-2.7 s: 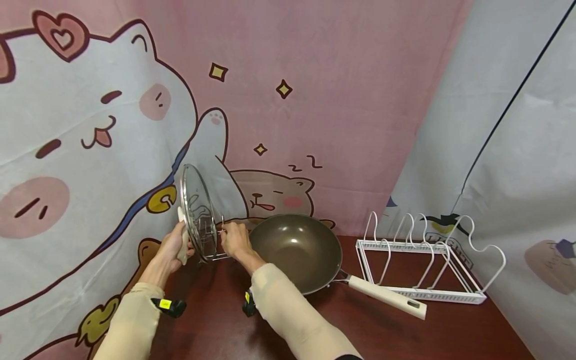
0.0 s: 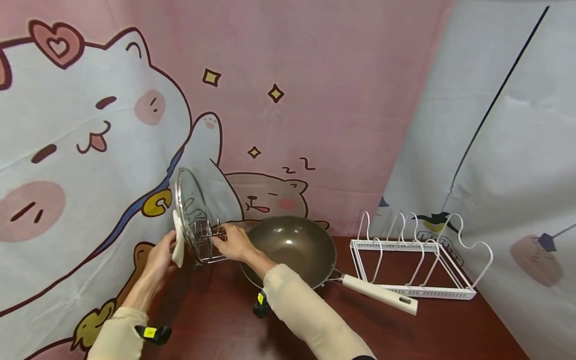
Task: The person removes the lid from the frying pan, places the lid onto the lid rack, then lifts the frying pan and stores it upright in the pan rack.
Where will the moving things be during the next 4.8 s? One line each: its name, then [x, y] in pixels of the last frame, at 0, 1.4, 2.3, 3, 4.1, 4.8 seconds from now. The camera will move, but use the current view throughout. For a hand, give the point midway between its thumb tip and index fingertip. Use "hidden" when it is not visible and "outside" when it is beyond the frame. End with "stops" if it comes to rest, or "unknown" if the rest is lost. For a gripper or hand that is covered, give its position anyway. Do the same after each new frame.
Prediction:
left hand: [180, 233] [172, 238] [173, 242] [178, 244] [183, 247] [186, 251]
right hand: [220, 233] [232, 248] [240, 260] [261, 276] [302, 287] [334, 286]

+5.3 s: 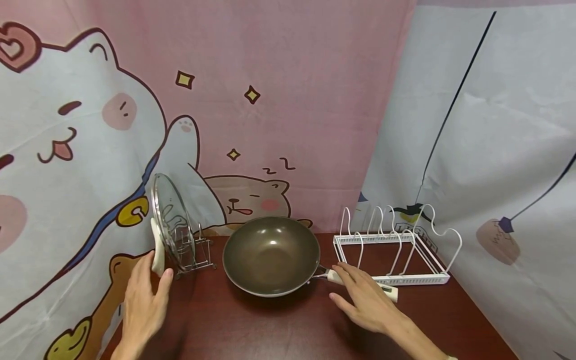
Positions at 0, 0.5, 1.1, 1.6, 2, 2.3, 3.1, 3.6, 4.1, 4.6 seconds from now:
left hand: [166, 260] [165, 261] [171, 263] [181, 265] [196, 270] [212, 271] [243, 269] stops
right hand: [339, 280] [345, 282] [350, 284] [354, 287] stops

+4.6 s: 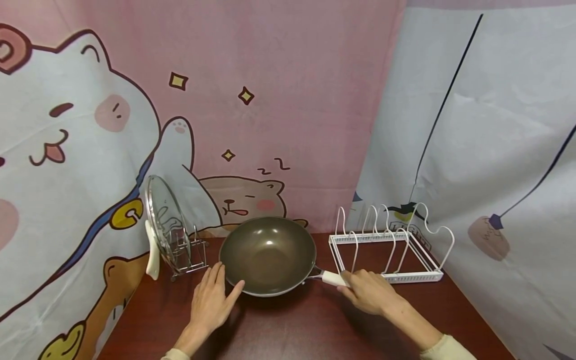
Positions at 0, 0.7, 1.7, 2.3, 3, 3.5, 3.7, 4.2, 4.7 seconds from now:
right hand: [349, 289] [348, 295] [345, 299] [341, 302] [339, 306] [337, 309] [337, 310] [335, 314] [333, 317]

